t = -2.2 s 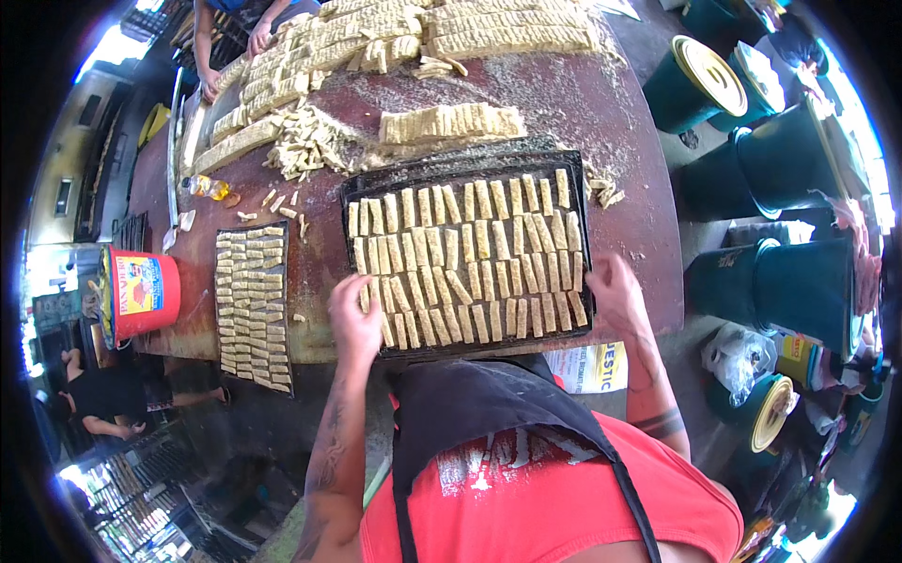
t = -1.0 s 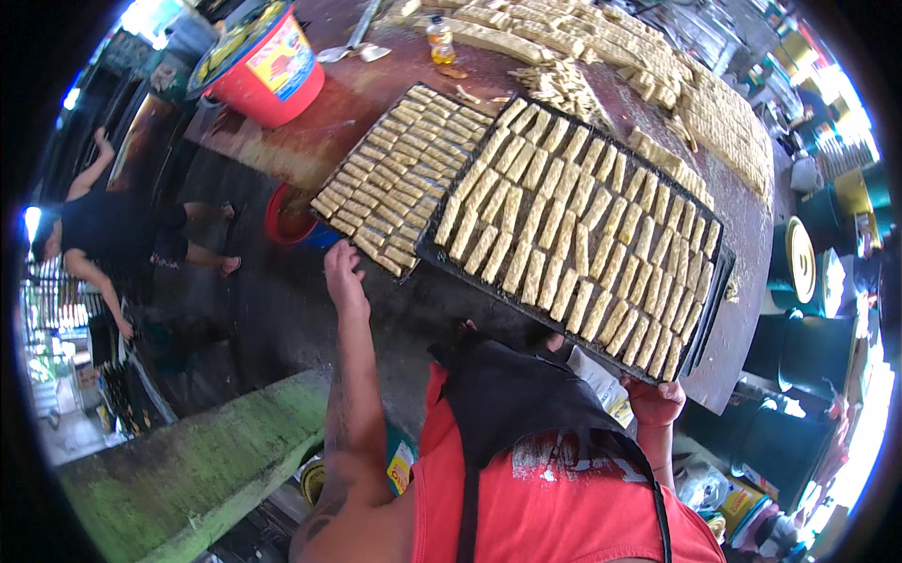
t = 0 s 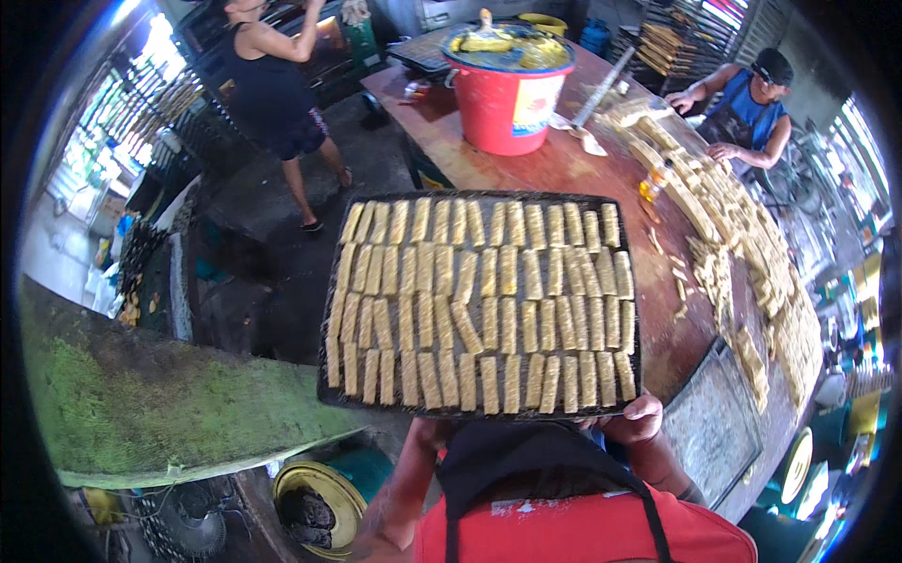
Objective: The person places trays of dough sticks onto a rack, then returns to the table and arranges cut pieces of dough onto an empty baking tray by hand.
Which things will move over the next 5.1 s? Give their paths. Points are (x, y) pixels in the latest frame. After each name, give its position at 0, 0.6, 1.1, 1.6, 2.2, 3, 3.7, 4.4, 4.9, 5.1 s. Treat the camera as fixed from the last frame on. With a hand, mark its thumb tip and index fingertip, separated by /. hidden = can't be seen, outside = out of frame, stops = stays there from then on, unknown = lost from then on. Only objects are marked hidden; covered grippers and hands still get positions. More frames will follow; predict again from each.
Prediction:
black baking tray of dough sticks: (479, 303) (296, 167) (293, 72) (331, 27) (375, 14) (386, 32) (362, 12) outside outside outside
baking tray of dough sticks: hidden hidden (294, 178) (356, 100) (369, 82) (355, 68) (363, 35) (354, 33) (429, 13) (465, 3)
left hand: (443, 405)/(455, 381) (289, 315)/(295, 289) (255, 186)/(271, 173) (280, 106)/(296, 96) (321, 59)/(339, 51) (332, 49)/(344, 42) (312, 32)/(326, 29) (297, 27)/(310, 25) (376, 0)/outside outside
right hand: (634, 414)/(591, 373) (411, 195)/(378, 190) (355, 83)/(350, 78) (338, 37)/(348, 26) (372, 28)/(385, 20) (370, 44)/(387, 40) (296, 30)/(310, 26) (292, 18)/(306, 11) outside outside

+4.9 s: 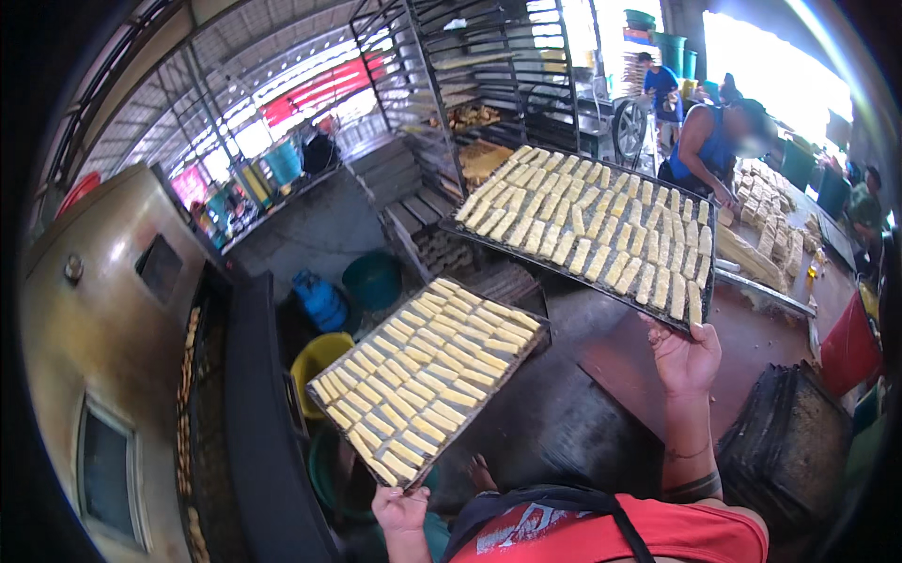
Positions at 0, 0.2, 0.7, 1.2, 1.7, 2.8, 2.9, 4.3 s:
black baking tray of dough sticks: (592, 228) (538, 179) (503, 93) (501, 79) (487, 80) (461, 85) stops
baking tray of dough sticks: (426, 377) (383, 280) (442, 160) (482, 130) (481, 125) (472, 119) (474, 117) (453, 91)
left hand: (393, 491)/(390, 456) (330, 357)/(340, 332) (396, 193)/(413, 187) (445, 150)/(458, 146) (448, 147)/(448, 143) (432, 136)/(445, 134) (432, 134)/(446, 132) (417, 164)/(419, 169)
right hand: (695, 326)/(674, 290) (559, 217)/(553, 195) (482, 96)/(482, 94) (494, 75)/(492, 76) (476, 75)/(476, 76) (503, 94)/(516, 95) (514, 98)/(524, 104) (469, 88)/(467, 90)

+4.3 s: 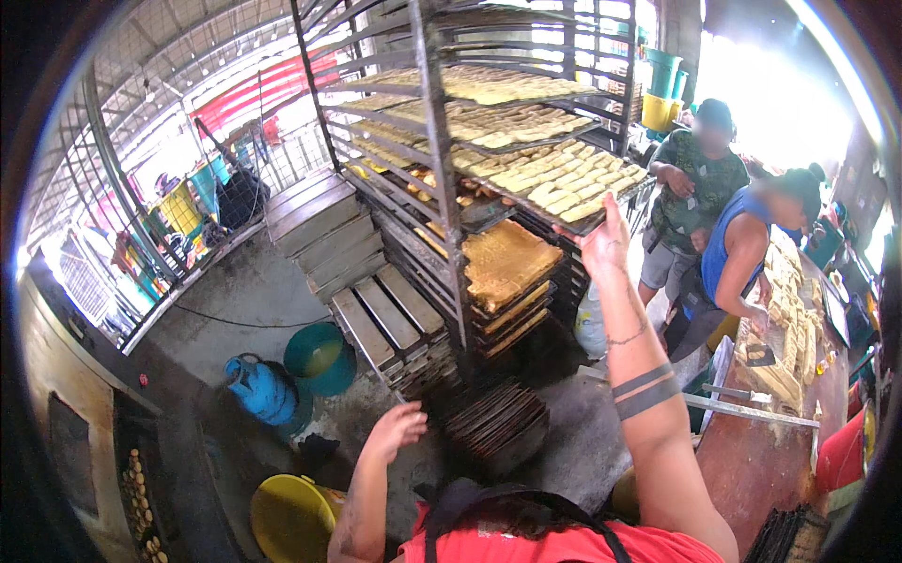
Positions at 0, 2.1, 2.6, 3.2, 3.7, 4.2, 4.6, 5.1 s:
left hand: (419, 414)/(420, 405) outside unknown
right hand: (611, 193)/(588, 186) outside unknown

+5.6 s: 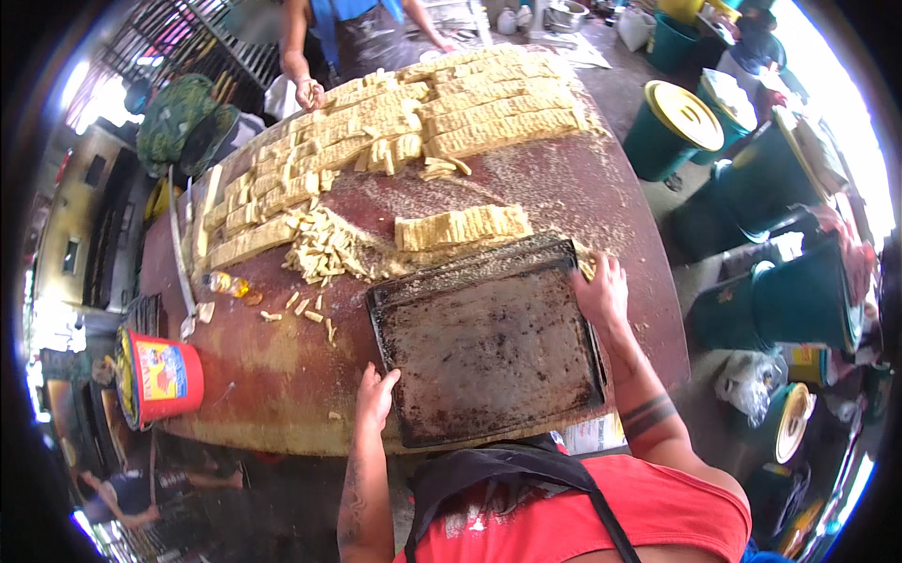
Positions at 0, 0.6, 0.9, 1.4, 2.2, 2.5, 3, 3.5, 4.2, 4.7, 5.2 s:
small bunch of cut dough sticks: hidden (501, 225) (468, 315) (404, 433) (415, 430) stops
small bunch of cut dough sticks: hidden hidden hidden hidden hidden hidden (481, 231) (436, 399) (423, 448) (446, 434) (446, 434)
left hand: (396, 373)/(375, 365) (387, 467)/(359, 453) (390, 430)/(376, 411) (383, 423)/(373, 402) (417, 445)/(407, 412) (422, 445)/(409, 413) (399, 475)/(375, 456) (431, 446)/(424, 418) (445, 439)/(436, 405) (436, 442)/(422, 415) (424, 456)/(407, 434)
right hand: (571, 275)/(590, 258) (494, 229)/(494, 210) (467, 325)/(468, 303) (406, 436)/(403, 420) (424, 426)/(420, 416) (439, 374)/(438, 361) (481, 228)/(482, 210) (460, 368)/(460, 351) (458, 420)/(458, 406) (480, 239)/(483, 224) (479, 230)/(484, 213)

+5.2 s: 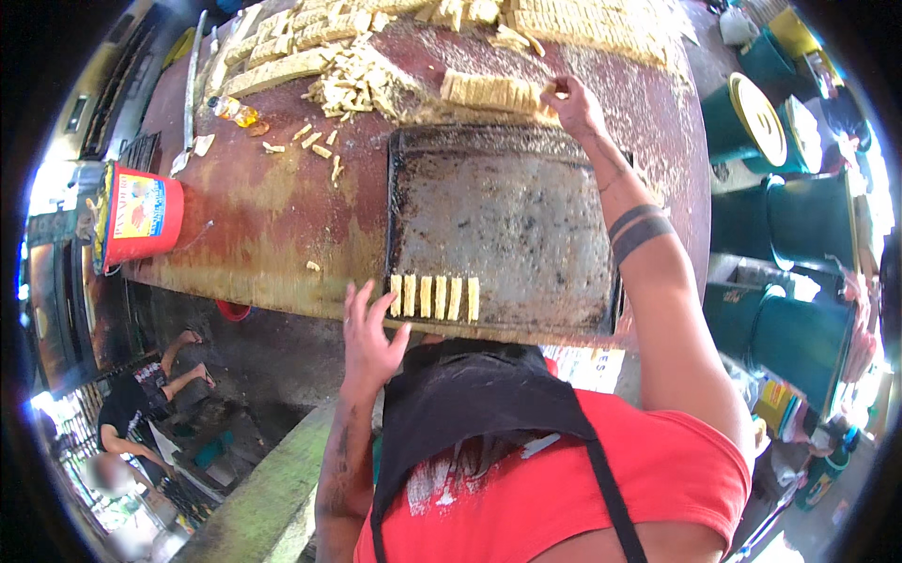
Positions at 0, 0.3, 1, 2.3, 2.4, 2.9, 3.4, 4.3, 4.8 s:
small bunch of cut dough sticks: (550, 96) (501, 242) (494, 298) (515, 294) stops
small bunch of cut dough sticks: hidden hidden hidden (566, 161) (561, 230) (545, 302) (557, 300) (583, 300) (583, 300)
small bunch of cut dough sticks: hidden hidden hidden hidden hidden hidden hidden (545, 100) (593, 286)
left hand: (405, 329)/(392, 297) (468, 317)/(467, 278) (481, 316)/(486, 270) (467, 293)/(469, 251) (485, 296)/(494, 261) (516, 314)/(529, 270) (516, 301)/(521, 255) (447, 310)/(437, 276) (541, 319)/(564, 304)
right hand: (537, 98)/(546, 86) (505, 236)/(510, 218) (509, 294)/(514, 275) (554, 163)/(558, 144) (554, 221)/(557, 203) (552, 297)/(556, 281) (568, 283)/(566, 267) (537, 101)/(545, 86) (591, 285)/(592, 268)

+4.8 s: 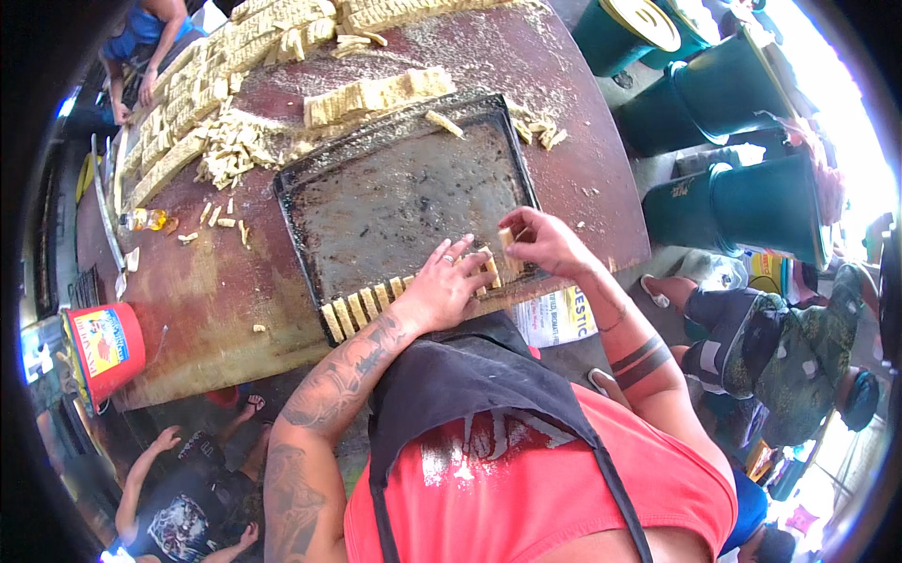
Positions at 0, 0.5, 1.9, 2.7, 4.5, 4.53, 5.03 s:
small bunch of cut dough sticks: (509, 246) (512, 263) (521, 264) stops
single dough stick: (444, 124) (444, 124) (541, 233) (545, 263) stops
handful of cut dough sticks: hidden hidden (448, 76) (432, 83) (295, 269) (290, 277) (262, 343)
left hand: (474, 300)/(491, 276) (481, 299)/(496, 271) (527, 280)/(541, 253) (370, 350)/(356, 327) (313, 255)/(310, 235) (306, 260)/(306, 243) (268, 335)/(266, 322)
right hand: (508, 247)/(504, 229) (520, 255)/(518, 241) (551, 240)/(543, 217) (424, 86)/(423, 74) (308, 258)/(300, 233) (304, 261)/(300, 229) (307, 299)/(287, 292)

